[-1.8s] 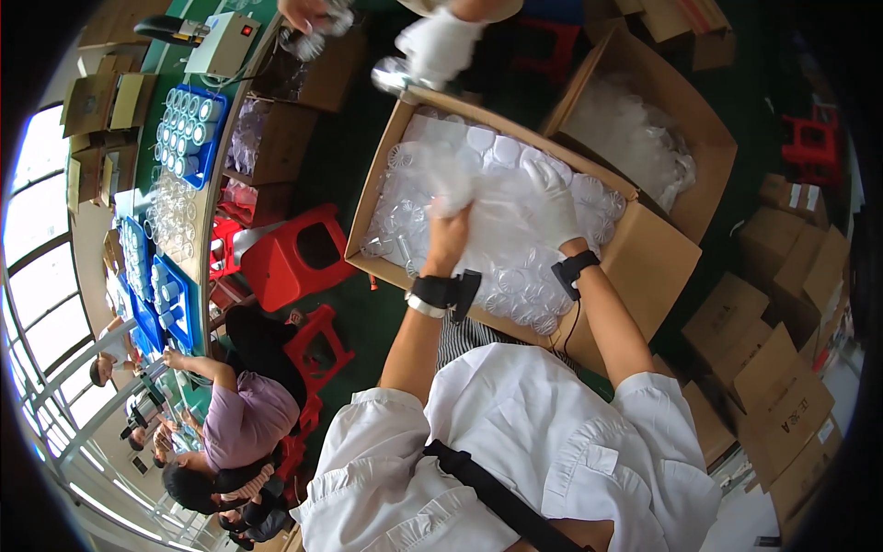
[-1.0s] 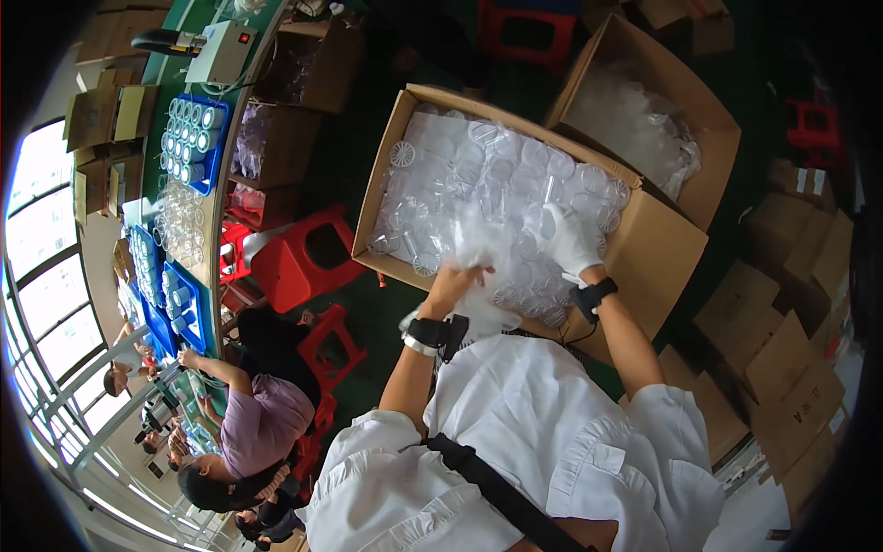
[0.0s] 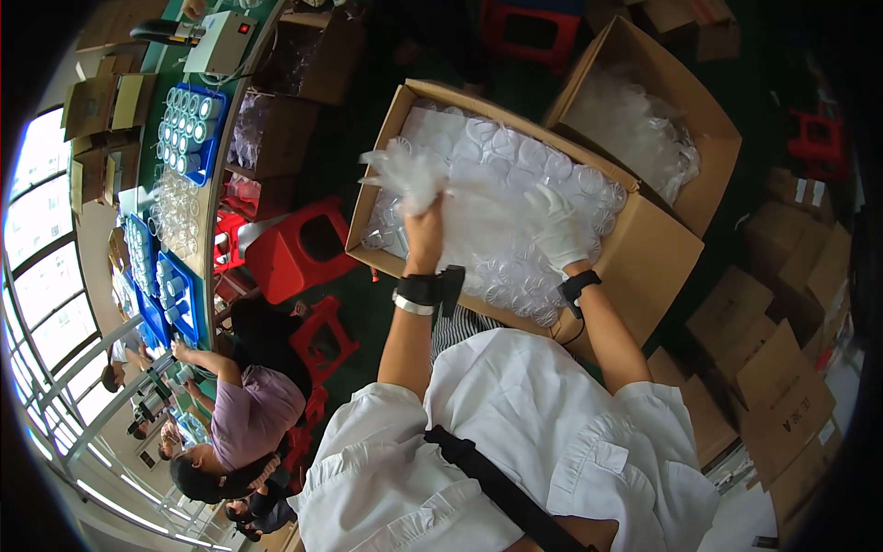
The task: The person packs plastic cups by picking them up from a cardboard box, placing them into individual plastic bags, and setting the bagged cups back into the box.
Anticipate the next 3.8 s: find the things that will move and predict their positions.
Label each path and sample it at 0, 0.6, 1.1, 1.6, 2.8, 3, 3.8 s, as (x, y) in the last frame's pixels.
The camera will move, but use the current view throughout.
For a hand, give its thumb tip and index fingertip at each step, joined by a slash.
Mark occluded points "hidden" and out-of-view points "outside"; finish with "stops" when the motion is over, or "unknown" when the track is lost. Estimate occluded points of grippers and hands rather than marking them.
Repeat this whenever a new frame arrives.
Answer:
bunch of clear plastic bags: (430, 190) (472, 306) (451, 264) (471, 266) (378, 255) (409, 254) (472, 287)
left hand: (437, 188)/(438, 181) (476, 327)/(472, 311) (441, 259)/(447, 253) (471, 263)/(470, 255) (382, 251)/(369, 237) (435, 279)/(424, 260) (495, 280)/(503, 263)
right hand: (533, 219)/(535, 195) (507, 239)/(490, 220) (539, 240)/(529, 226) (542, 261)/(547, 231) (510, 259)/(518, 219) (450, 294)/(442, 256) (489, 304)/(469, 261)

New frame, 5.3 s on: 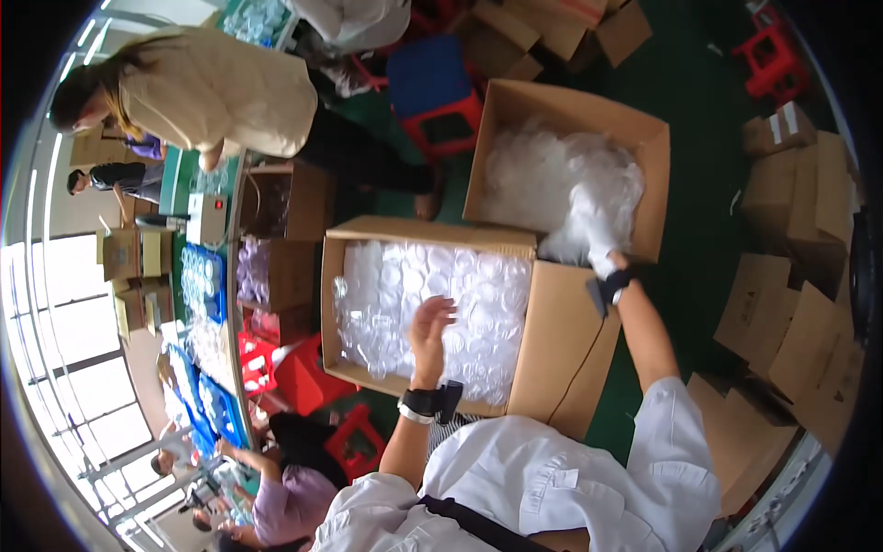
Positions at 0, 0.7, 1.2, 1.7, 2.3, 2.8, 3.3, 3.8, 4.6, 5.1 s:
bunch of clear plastic bags: hidden hidden hidden hidden hidden hidden (455, 370) (448, 386) (431, 396) (427, 400)
left hand: (446, 314)/(445, 298) (428, 365)/(420, 351) (436, 354)/(437, 356) (405, 359)/(407, 359) (441, 373)/(439, 367) (426, 372)/(430, 368) (429, 373)/(422, 357) (423, 378)/(423, 372) (410, 387)/(409, 386) (399, 373)/(399, 368)
right hand: (574, 209)/(576, 197) (555, 265)/(549, 255) (444, 364)/(435, 343) (433, 340)/(432, 336) (468, 359)/(476, 359) (435, 368)/(436, 360) (446, 354)/(447, 351) (440, 379)/(442, 369) (424, 386)/(421, 373) (415, 386)/(416, 383)

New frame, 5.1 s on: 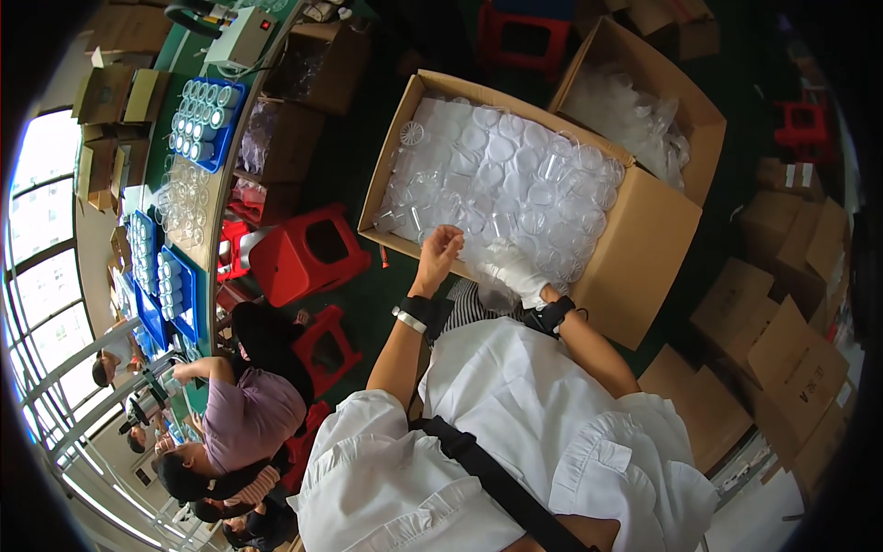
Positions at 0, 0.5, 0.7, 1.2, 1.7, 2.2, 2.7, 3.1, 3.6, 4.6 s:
bunch of clear plastic bags: (494, 276) (595, 274) (583, 275) (537, 258) (542, 232) (539, 232) (526, 230) (577, 185) (573, 266) (539, 260)
left hand: (463, 239)/(463, 234) (530, 230)/(538, 213) (521, 227)/(524, 204) (505, 220)/(512, 210) (492, 183)/(490, 181) (475, 184)/(470, 185) (482, 182)/(484, 181) (514, 227)/(516, 208) (511, 224)/(520, 212) (493, 202)/(497, 200)
right hand: (485, 256)/(483, 255) (613, 248)/(620, 233) (605, 253)/(613, 236) (525, 245)/(520, 225) (540, 230)/(543, 214) (537, 220)/(542, 196) (527, 220)/(530, 200) (587, 188)/(582, 177) (586, 252)/(585, 241) (541, 249)/(535, 240)

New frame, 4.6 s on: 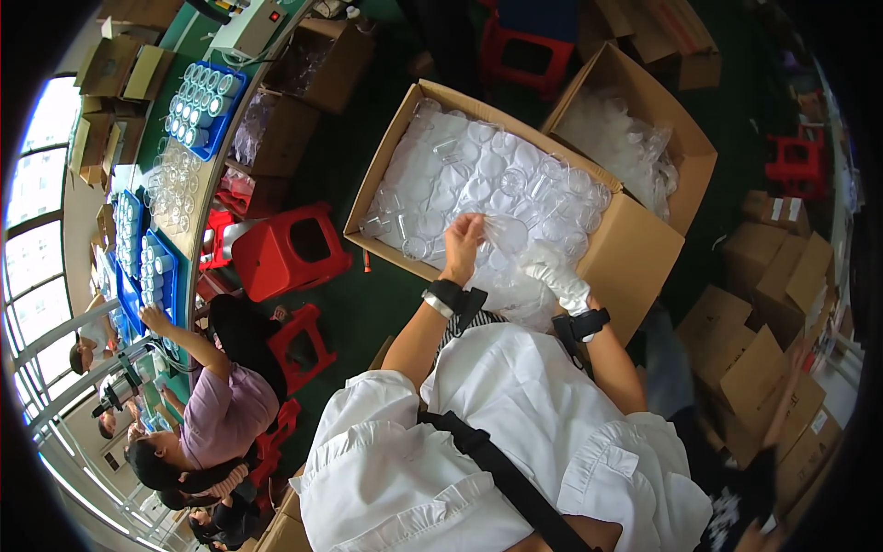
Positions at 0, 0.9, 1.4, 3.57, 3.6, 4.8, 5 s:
bunch of clear plastic bags: (521, 279) (532, 250) (564, 241) (629, 251) (628, 254) (518, 293) (513, 289)
left hand: (481, 218)/(486, 217) (461, 181)/(464, 173) (495, 296)/(506, 280) (513, 263)/(519, 250) (516, 270)/(524, 256) (499, 253)/(503, 257) (486, 247)/(482, 249)
right hand: (524, 268)/(519, 259) (529, 234)/(525, 218) (585, 232)/(585, 219) (645, 252)/(646, 260) (646, 257)/(646, 266) (514, 281)/(506, 264) (513, 287)/(503, 271)

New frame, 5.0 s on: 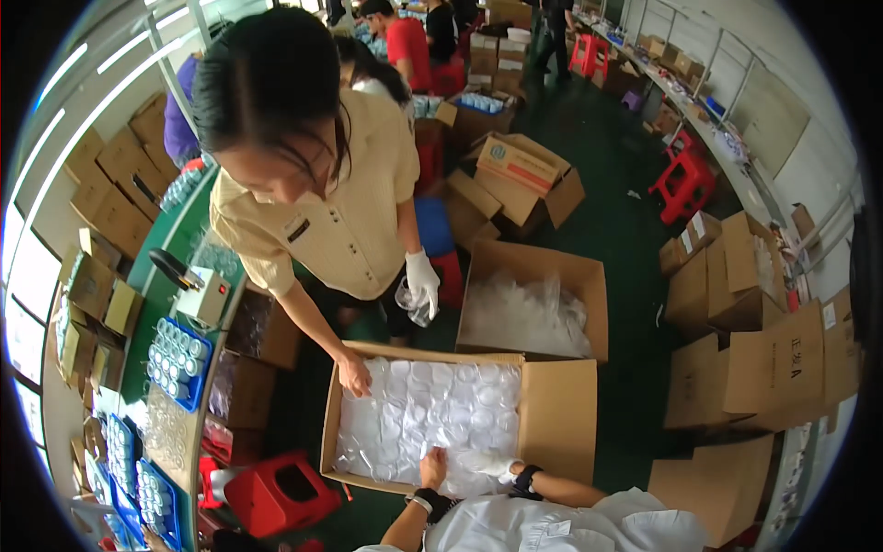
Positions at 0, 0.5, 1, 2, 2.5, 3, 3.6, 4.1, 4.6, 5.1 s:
bunch of clear plastic bags: (476, 469) (497, 451) (464, 470) (500, 457) (501, 456) (498, 447) (485, 456) (484, 467) (496, 449) (462, 455)
left hand: (442, 447)/(441, 449) (429, 435)/(426, 438) (438, 433)/(439, 435) (487, 424)/(489, 417) (489, 429)/(487, 427) (457, 430)/(446, 417) (449, 437)/(452, 420) (455, 440)/(458, 436) (425, 430)/(424, 428) (427, 424)/(429, 420)
right hand: (474, 468)/(461, 459) (500, 443)/(493, 432) (454, 456)/(449, 451) (496, 442)/(498, 435) (496, 437)/(496, 431) (505, 430)/(506, 417) (478, 450)/(472, 440) (490, 460)/(482, 454) (506, 432)/(504, 421) (458, 440)/(453, 438)

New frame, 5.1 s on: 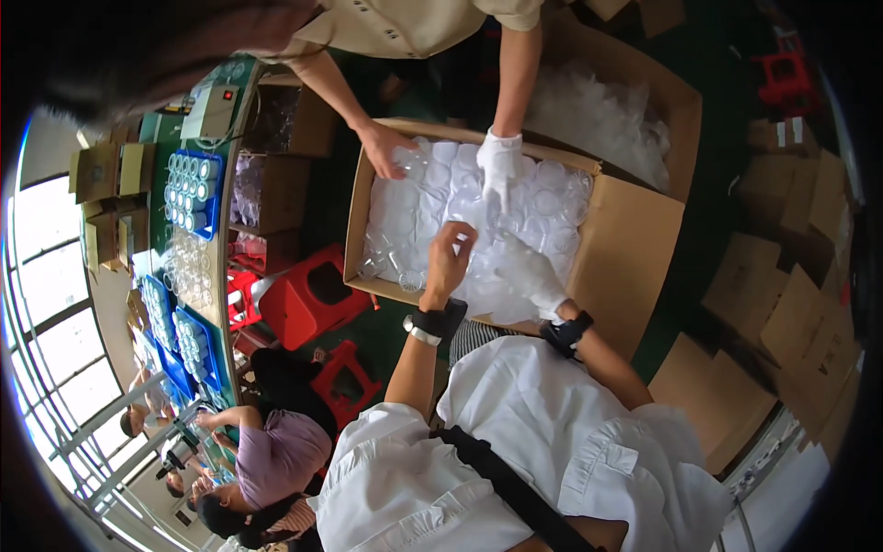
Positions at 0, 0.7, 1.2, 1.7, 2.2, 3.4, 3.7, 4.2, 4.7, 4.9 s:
bunch of clear plastic bags: (502, 283) (561, 305) (538, 273) (494, 269) (500, 278) (557, 272) (543, 265) (558, 246) (534, 256) (524, 250)
clear plastic cup: hidden hidden hidden hidden hidden (540, 181) (522, 206) hidden hidden hidden
left hand: (466, 238)/(468, 234) (526, 196)/(527, 200) (475, 189)/(478, 189) (390, 196)/(391, 194) (512, 217)/(511, 206) (542, 194)/(536, 163) (528, 216)/(525, 189) (518, 232)/(523, 212) (488, 209)/(512, 209) (485, 208)/(491, 201)
right hand: (501, 263)/(495, 259) (575, 300)/(576, 294) (540, 265)/(536, 256) (509, 267)/(503, 256) (494, 265)/(493, 255) (559, 268)/(555, 258) (538, 236)/(533, 225) (568, 233)/(571, 208) (529, 236)/(520, 217) (516, 234)/(509, 217)

